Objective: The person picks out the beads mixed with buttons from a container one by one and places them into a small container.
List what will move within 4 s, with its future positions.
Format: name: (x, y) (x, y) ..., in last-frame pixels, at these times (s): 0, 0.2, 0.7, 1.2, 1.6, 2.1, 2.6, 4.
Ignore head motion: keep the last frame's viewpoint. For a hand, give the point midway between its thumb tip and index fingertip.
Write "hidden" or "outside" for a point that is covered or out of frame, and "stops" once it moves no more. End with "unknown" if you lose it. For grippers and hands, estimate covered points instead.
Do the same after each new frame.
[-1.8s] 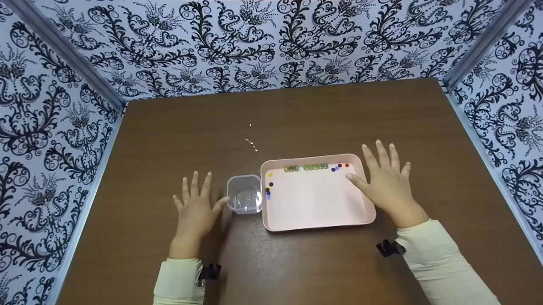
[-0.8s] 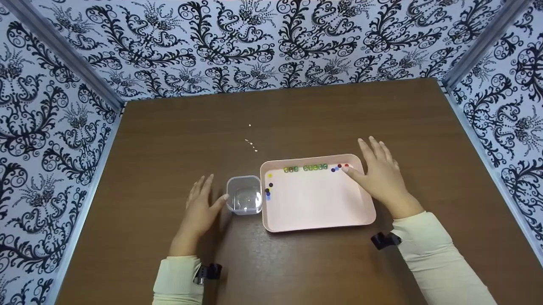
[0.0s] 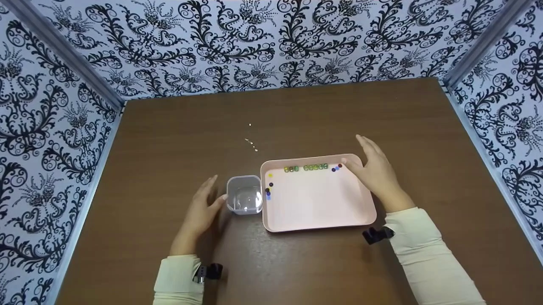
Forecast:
right hand: (352, 150) (350, 149) (345, 147) (339, 150) (334, 153) (330, 157) (329, 161) (328, 166)

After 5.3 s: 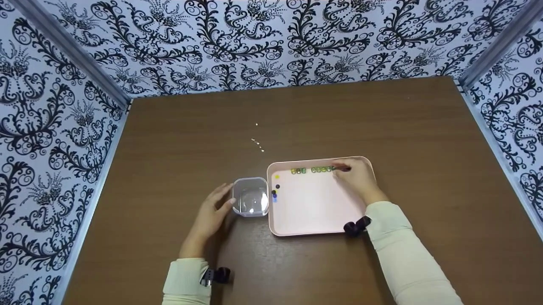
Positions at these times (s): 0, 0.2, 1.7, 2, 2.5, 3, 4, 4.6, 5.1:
green glass bead: (333, 169) (333, 168) (333, 168) (332, 167) (329, 166) (323, 165) (309, 165) (297, 168) (285, 171)
right hand: (336, 170) (336, 170) (334, 170) (333, 171) (331, 168) (324, 168) (311, 169) (298, 172) (285, 175)

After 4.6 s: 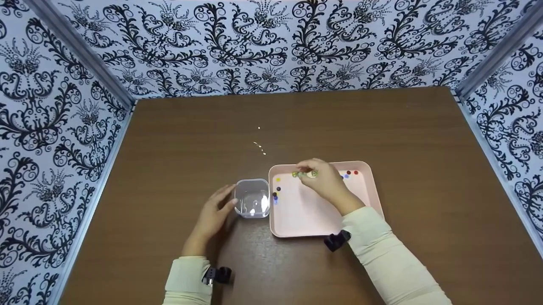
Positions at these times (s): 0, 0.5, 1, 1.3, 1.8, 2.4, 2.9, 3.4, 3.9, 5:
green glass bead: (299, 170) (287, 173) (272, 178) (267, 183) (260, 187) (255, 192) (253, 195) (252, 196) (256, 209) hidden
right hand: (300, 174) (287, 177) (275, 182) (267, 185) (259, 190) (254, 194) (251, 197) (250, 199) (251, 198) (259, 191)

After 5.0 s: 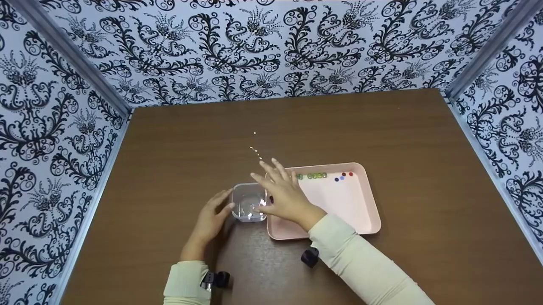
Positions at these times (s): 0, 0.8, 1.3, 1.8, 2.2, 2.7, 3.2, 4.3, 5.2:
right hand: (255, 195) (267, 189) (275, 184) (283, 177) (291, 171) (301, 166) (308, 163) (321, 168) (325, 173)

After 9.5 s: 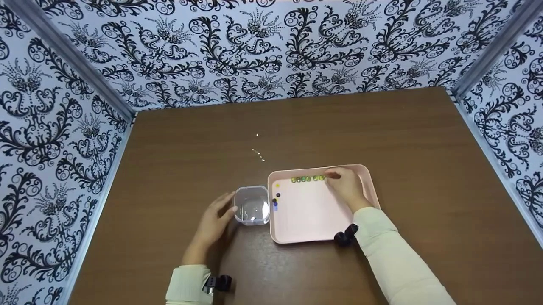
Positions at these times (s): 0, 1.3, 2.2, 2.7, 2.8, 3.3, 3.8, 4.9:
green glass bead: (327, 176) (328, 176) (332, 174) (331, 172) (330, 171) (327, 171) (323, 170) (310, 169)
right hand: (328, 179) (330, 178) (333, 174) (332, 173) (331, 173) (329, 172) (325, 172) (311, 171)

